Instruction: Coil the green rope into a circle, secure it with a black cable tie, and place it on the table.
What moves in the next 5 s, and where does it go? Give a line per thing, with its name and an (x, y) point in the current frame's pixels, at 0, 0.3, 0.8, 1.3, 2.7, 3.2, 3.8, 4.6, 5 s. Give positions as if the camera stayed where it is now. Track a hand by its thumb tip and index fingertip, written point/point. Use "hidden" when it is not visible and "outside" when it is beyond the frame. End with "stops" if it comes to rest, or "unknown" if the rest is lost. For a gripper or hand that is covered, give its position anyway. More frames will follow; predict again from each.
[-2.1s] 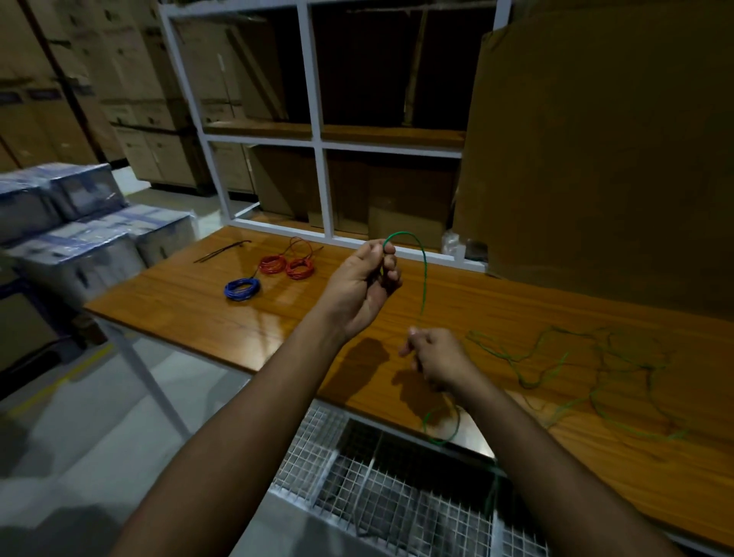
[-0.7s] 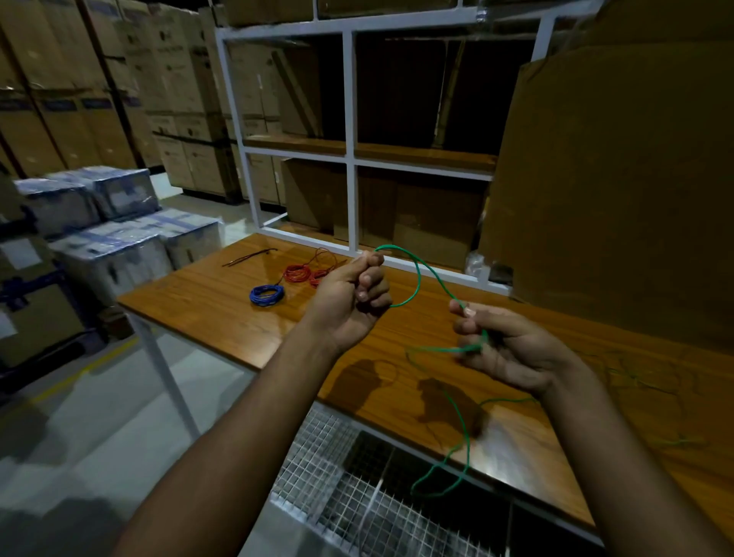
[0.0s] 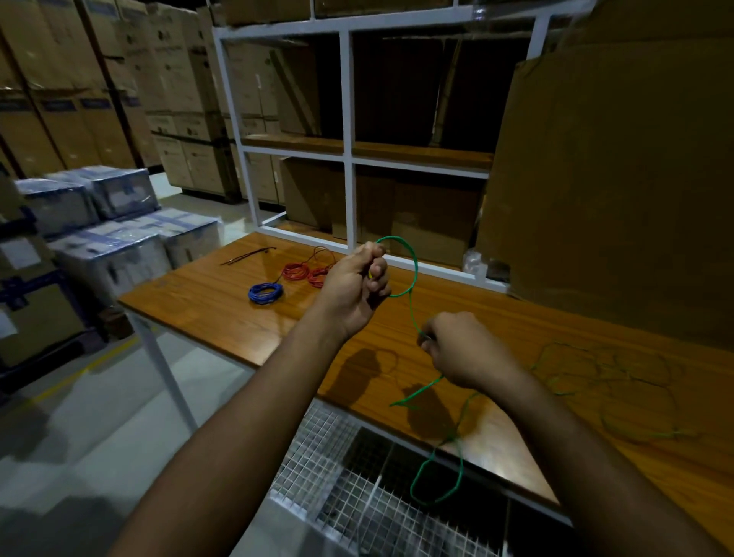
green rope: (411, 289) (420, 279) (422, 268) (413, 277) (439, 319) (399, 292) (412, 287) (367, 246) (368, 256)
left hand: (368, 246)/(383, 254) (383, 252)/(398, 264) (352, 242)/(365, 249) (332, 233)/(344, 237) (397, 282)/(406, 293) (358, 262)/(367, 272) (371, 255)/(383, 265) (316, 224)/(324, 230) (322, 236)/(333, 242)
right hand: (422, 340)/(419, 345) (407, 341)/(409, 336) (456, 315)/(446, 311) (475, 352)/(459, 355) (444, 278)/(450, 288) (455, 335)/(441, 322) (422, 371)/(405, 367) (443, 368)/(428, 365) (405, 377)/(401, 369)

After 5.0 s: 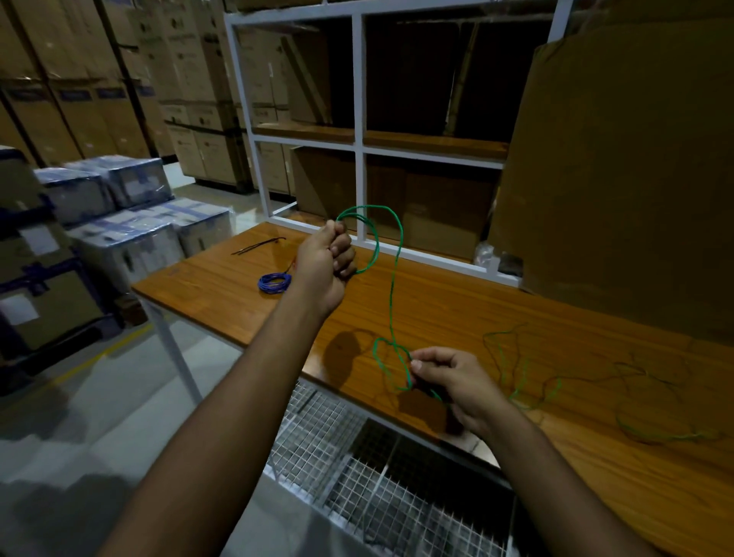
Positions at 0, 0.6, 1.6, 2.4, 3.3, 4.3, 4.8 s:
green rope: (377, 247) (393, 281) (372, 263) (414, 285) (401, 268) (440, 305) (435, 315)
left hand: (331, 226)/(342, 233) (297, 259)/(305, 266) (329, 246)/(341, 252) (369, 253)/(380, 265) (354, 242)/(367, 249) (411, 267)/(423, 278) (404, 279)/(412, 293)
right hand: (412, 370)/(409, 362) (483, 306)/(479, 299) (421, 359)/(418, 360) (417, 311)/(412, 304) (404, 357)/(389, 356) (434, 261)/(433, 260) (435, 278)/(427, 298)

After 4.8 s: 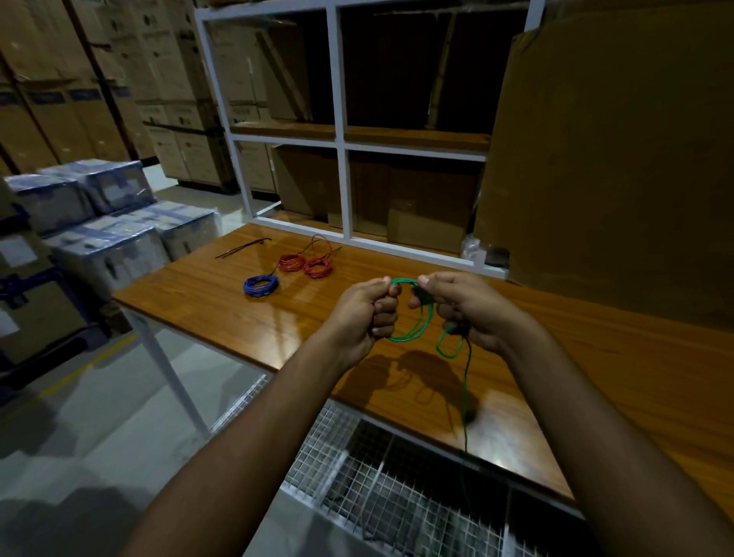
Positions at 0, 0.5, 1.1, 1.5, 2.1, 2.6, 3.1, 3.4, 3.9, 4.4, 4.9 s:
green rope: (420, 315) (397, 281) (399, 299) (383, 279) (390, 289) (393, 287) (412, 310) (406, 317) (377, 289) (386, 295) (388, 313)
left hand: (387, 279)/(395, 293) (359, 251)/(367, 262) (362, 283)/(372, 295) (340, 261)/(353, 271) (365, 276)/(378, 286) (359, 271)/(373, 281) (386, 284)/(399, 296) (384, 287)/(387, 302) (346, 262)/(354, 273) (365, 269)/(378, 283) (374, 283)/(381, 298)
right hand: (418, 277)/(412, 297) (413, 343)/(421, 334) (424, 302)/(410, 308) (438, 358)/(427, 361) (412, 309)/(391, 303) (433, 300)/(412, 309) (436, 268)/(427, 263) (420, 278)/(425, 293) (417, 356)/(410, 356) (400, 319)/(382, 302) (399, 313)/(389, 323)

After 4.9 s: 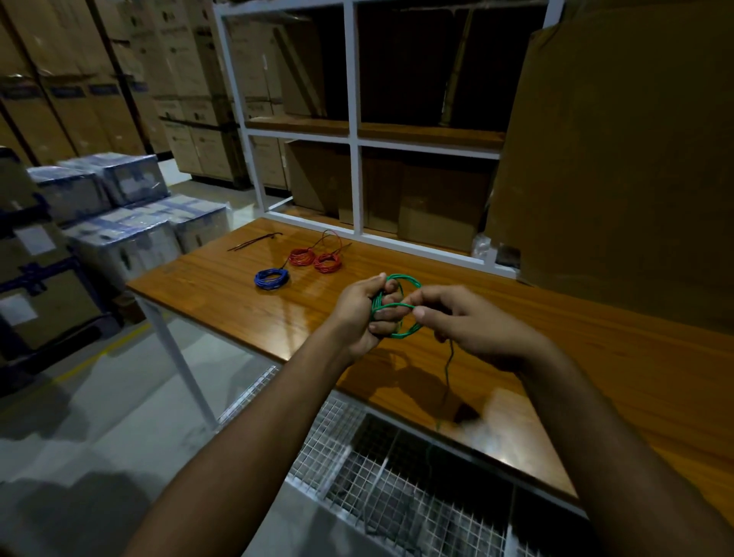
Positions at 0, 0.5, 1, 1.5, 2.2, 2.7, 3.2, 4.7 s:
green rope: (398, 306) (418, 315) (388, 273) (405, 296) (402, 301) (388, 281) (406, 328) (401, 319)
left hand: (385, 277)/(391, 291) (396, 281)/(396, 298) (352, 240)/(361, 255) (390, 259)/(398, 280) (378, 265)/(375, 281) (360, 249)/(367, 265) (390, 291)/(395, 311) (375, 288)/(375, 308)
right hand: (410, 306)/(399, 315) (420, 272)/(449, 302) (427, 358)/(424, 362) (426, 294)/(429, 292) (441, 325)/(441, 343) (412, 376)/(416, 390) (420, 312)/(438, 318) (479, 308)/(475, 309)

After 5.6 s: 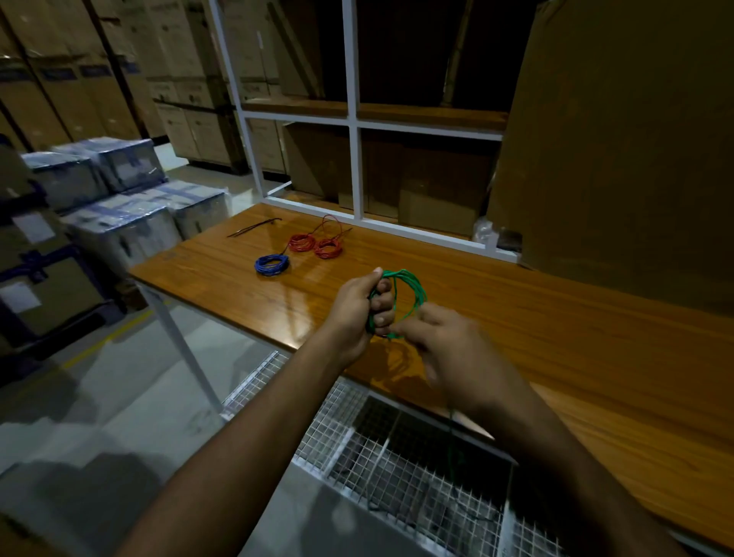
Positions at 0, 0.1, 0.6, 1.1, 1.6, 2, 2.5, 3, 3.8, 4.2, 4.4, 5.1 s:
green rope: (400, 301) (403, 308) (418, 322) (397, 289) (401, 280) (424, 315) (429, 322) (394, 284) (347, 265) (308, 252) (310, 255) (306, 247)
left hand: (380, 270)/(383, 290) (387, 273)/(390, 296) (403, 286)/(411, 305) (367, 254)/(369, 273) (377, 244)/(384, 266) (404, 273)/(408, 295) (408, 273)/(414, 300) (370, 243)/(366, 264) (315, 231)/(315, 248) (274, 221)/(270, 239) (276, 224)/(272, 241) (282, 213)/(276, 230)
right hand: (415, 344)/(383, 325) (421, 330)/(397, 311) (441, 293)/(430, 293) (458, 342)/(448, 347) (416, 375)/(412, 389) (447, 294)/(464, 308) (441, 264)/(469, 282) (448, 315)/(439, 320) (438, 322)/(424, 319) (442, 326)/(440, 326) (411, 326)/(408, 315) (381, 289)/(365, 302)

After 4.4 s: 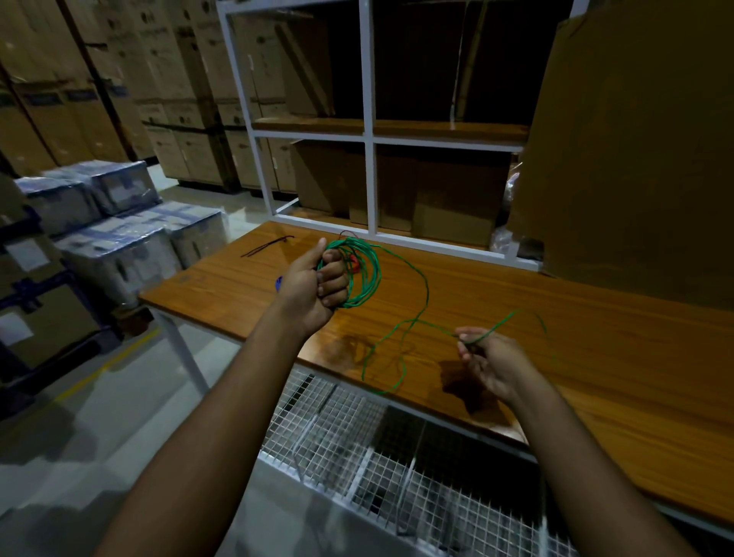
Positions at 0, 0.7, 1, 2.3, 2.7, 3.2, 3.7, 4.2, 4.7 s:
green rope: (359, 273) (361, 265) (372, 269) (454, 304) (479, 324) (439, 300) (437, 298) (436, 291) (424, 293)
left hand: (326, 242)/(327, 260) (333, 232)/(332, 249) (343, 233)/(343, 250) (428, 269)/(440, 290) (455, 283)/(470, 304) (412, 260)/(414, 281) (409, 258)/(414, 279) (411, 255)/(412, 273) (385, 262)/(397, 282)
right hand: (462, 341)/(458, 329) (432, 304)/(414, 319) (407, 298)/(422, 284) (469, 306)/(473, 311) (479, 270)/(505, 276) (504, 320)/(489, 310) (479, 331)/(474, 332) (508, 318)/(496, 316) (507, 311)/(507, 314)

